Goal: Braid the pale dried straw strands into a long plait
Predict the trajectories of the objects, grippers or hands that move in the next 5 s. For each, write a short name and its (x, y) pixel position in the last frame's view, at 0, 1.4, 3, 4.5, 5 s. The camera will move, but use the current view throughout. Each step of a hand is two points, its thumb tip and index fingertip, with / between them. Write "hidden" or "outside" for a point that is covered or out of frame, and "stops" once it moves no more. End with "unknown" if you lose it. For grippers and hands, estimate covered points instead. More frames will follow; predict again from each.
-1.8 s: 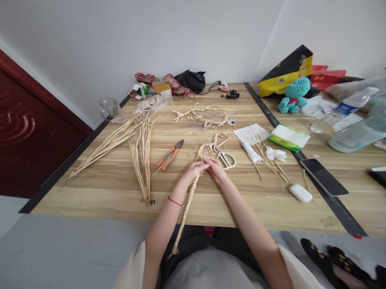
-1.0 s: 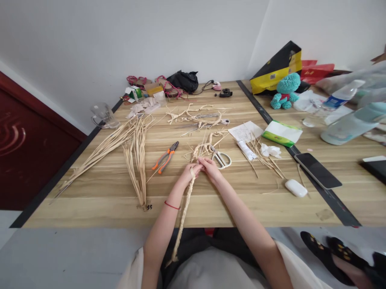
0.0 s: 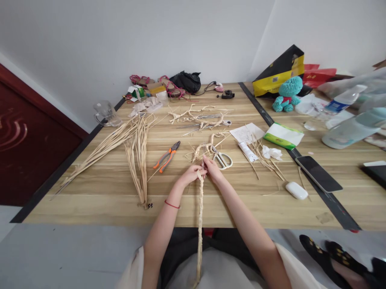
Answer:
long braided straw plait: (200, 222) (199, 214) (179, 216) (209, 217) (205, 215)
left hand: (208, 172)/(205, 178) (208, 166)/(207, 174) (207, 167)/(202, 171) (210, 175)/(212, 172) (212, 171)/(214, 170)

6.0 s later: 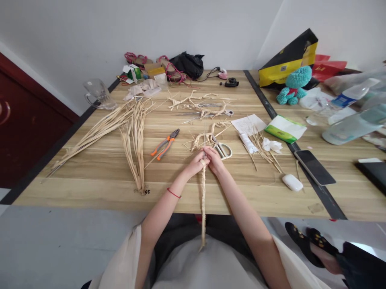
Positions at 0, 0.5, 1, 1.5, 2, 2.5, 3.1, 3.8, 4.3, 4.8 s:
long braided straw plait: (203, 202) (200, 198) (204, 199) (205, 200) (207, 202) (201, 201) (193, 200) (187, 201) stops
left hand: (210, 161)/(210, 159) (206, 158)/(210, 159) (199, 153)/(201, 145) (204, 155)/(203, 152) (210, 157)/(206, 157) (210, 157)/(210, 155) (211, 157)/(205, 149) (209, 159)/(208, 149) (209, 159)/(206, 151) (208, 158)/(201, 154)

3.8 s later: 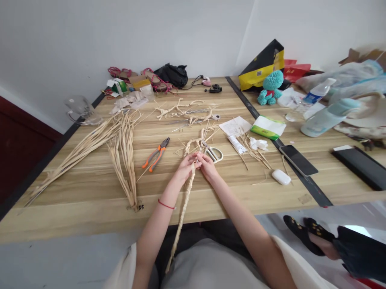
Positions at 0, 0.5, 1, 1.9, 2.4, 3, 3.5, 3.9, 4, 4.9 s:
long braided straw plait: (184, 210) (183, 209) (182, 209) (189, 210) (181, 206) (192, 207) (189, 204) (189, 203) (187, 202) (186, 203)
left hand: (201, 164)/(199, 154) (201, 164)/(198, 156) (200, 164)/(193, 161) (201, 168)/(197, 166) (199, 164)/(195, 162) (203, 168)/(196, 163) (200, 164)/(194, 160) (195, 160)/(188, 157) stops

